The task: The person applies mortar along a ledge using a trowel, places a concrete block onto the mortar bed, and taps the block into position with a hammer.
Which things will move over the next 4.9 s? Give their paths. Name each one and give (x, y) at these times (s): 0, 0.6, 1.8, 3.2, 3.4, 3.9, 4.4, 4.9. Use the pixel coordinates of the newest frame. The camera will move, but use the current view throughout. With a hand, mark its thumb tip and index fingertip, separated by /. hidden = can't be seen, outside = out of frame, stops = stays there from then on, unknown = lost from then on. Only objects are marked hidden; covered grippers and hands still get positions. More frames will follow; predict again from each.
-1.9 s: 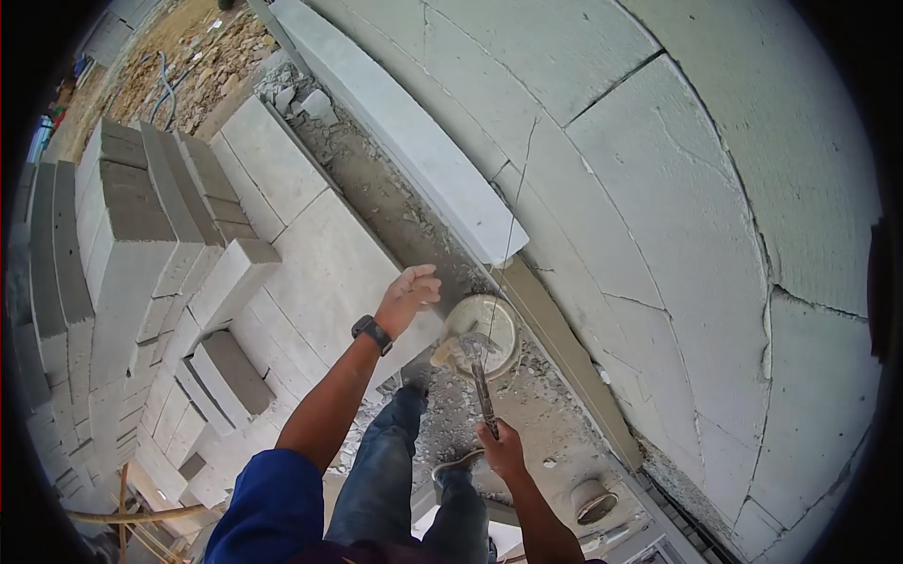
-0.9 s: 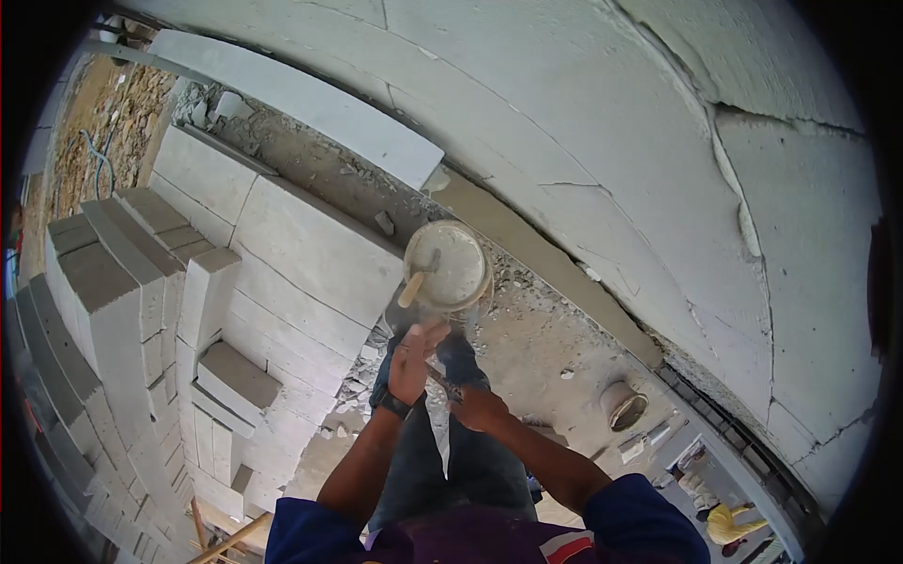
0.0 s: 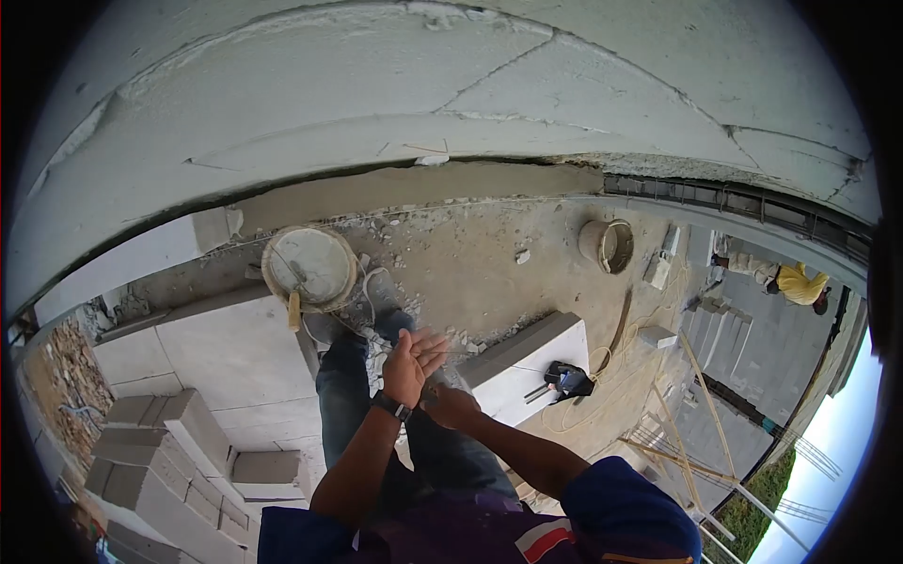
mortar-stained claw hammer: (430, 391) (398, 373) (162, 255) (201, 245) (196, 245) (199, 237) (204, 236) (208, 233)
left hand: (401, 330)/(430, 331) (153, 345)/(175, 337) (142, 266)/(115, 270) (149, 273)/(113, 272) (149, 272)/(112, 271) unknown
right hand: (423, 405)/(440, 395) (408, 403)/(432, 391) (181, 290)/(198, 292) (213, 263)/(232, 265) (209, 260)/(227, 266) (208, 252)/(230, 249) (215, 250)/(233, 251) (220, 250)/(239, 254)

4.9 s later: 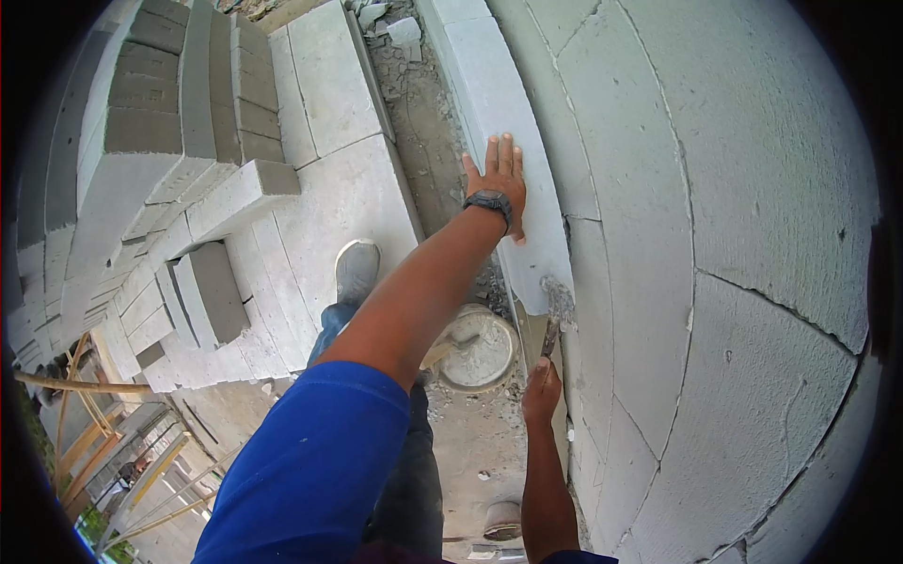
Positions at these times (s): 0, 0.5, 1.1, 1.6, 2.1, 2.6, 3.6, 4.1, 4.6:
mortar-stained claw hammer: (552, 330) (553, 334) (589, 195) (554, 187) (573, 49) (580, 136) (563, 220) (571, 292) (546, 280)
left hand: (516, 239)/(514, 148) (505, 173)/(493, 108) (507, 174)/(496, 99) stops
right hand: (541, 362)/(532, 374) (542, 364)/(532, 377) (566, 231)/(552, 244) (551, 223)/(547, 242) (551, 98)/(543, 118) (566, 179)/(547, 198) (548, 257)/(539, 271) (546, 320)/(541, 324) (538, 312)/(537, 319)

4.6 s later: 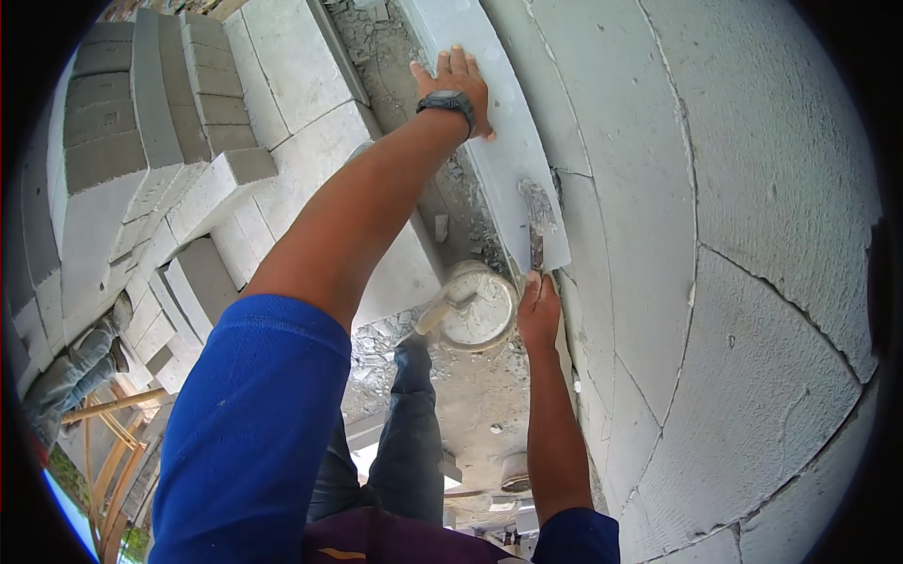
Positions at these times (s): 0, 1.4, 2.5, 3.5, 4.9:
mortar-stained claw hammer: (538, 240) (545, 288) (561, 209) (512, 97) (534, 303)
left hand: (485, 133)/(473, 60) (499, 186)/(502, 102) (500, 184)/(502, 100) (487, 133)/(459, 48) unknown
right hand: (531, 275)/(531, 281) (538, 325)/(531, 335) (556, 251)/(546, 264) (519, 128)/(523, 150) (543, 290)/(534, 299)

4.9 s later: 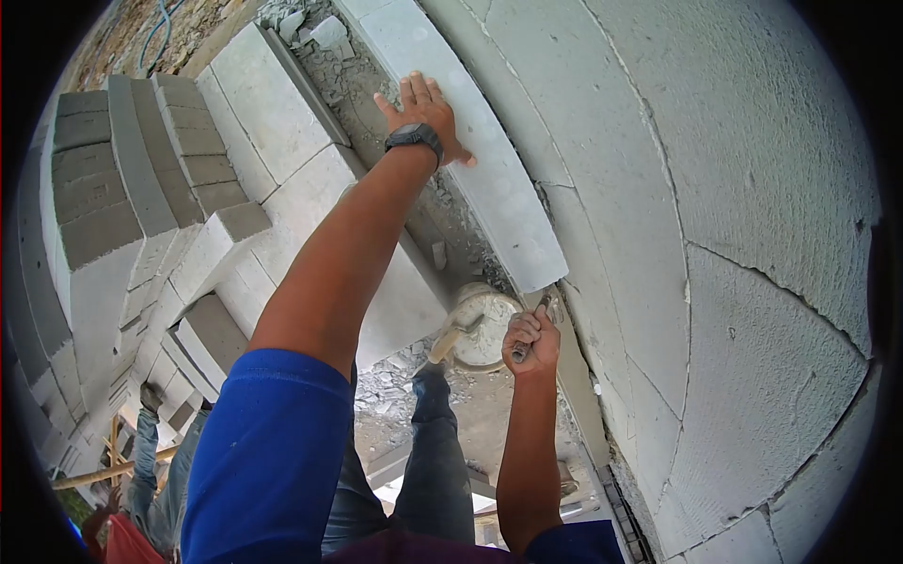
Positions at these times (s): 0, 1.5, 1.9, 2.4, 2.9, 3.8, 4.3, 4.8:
mortar-stained claw hammer: (538, 319) (508, 171) stops
right hand: (544, 305)/(537, 316) (515, 208)/(534, 198) (474, 308)/(490, 287) (466, 440)/(469, 442) (493, 477)/(491, 478) (456, 541)/(453, 540) (582, 511)/(597, 505) (595, 499)/(607, 490)

